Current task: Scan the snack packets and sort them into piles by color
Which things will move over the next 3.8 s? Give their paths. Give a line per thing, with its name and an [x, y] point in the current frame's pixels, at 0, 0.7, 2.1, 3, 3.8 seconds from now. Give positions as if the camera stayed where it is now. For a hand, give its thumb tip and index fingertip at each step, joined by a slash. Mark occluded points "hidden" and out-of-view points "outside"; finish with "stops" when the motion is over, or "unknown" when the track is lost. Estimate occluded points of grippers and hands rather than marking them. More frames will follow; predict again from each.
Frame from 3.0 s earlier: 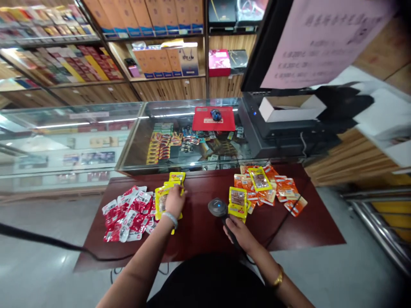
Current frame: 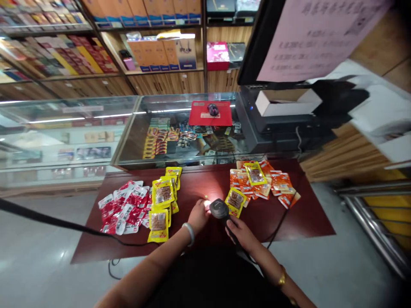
handheld barcode scanner: [222, 213] [242, 212] [194, 212] [263, 202] [263, 203]
yellow snack packet: [235, 202] [227, 203] [149, 214] [165, 214] [165, 214]
left hand: [209, 211]/[211, 207] [222, 211]/[221, 205] [152, 224]/[143, 220] [247, 181]/[240, 176] [246, 175]/[244, 180]
right hand: [227, 220]/[224, 223] [249, 219]/[246, 225] [198, 218]/[199, 217] [269, 207]/[263, 212] [269, 208]/[263, 214]

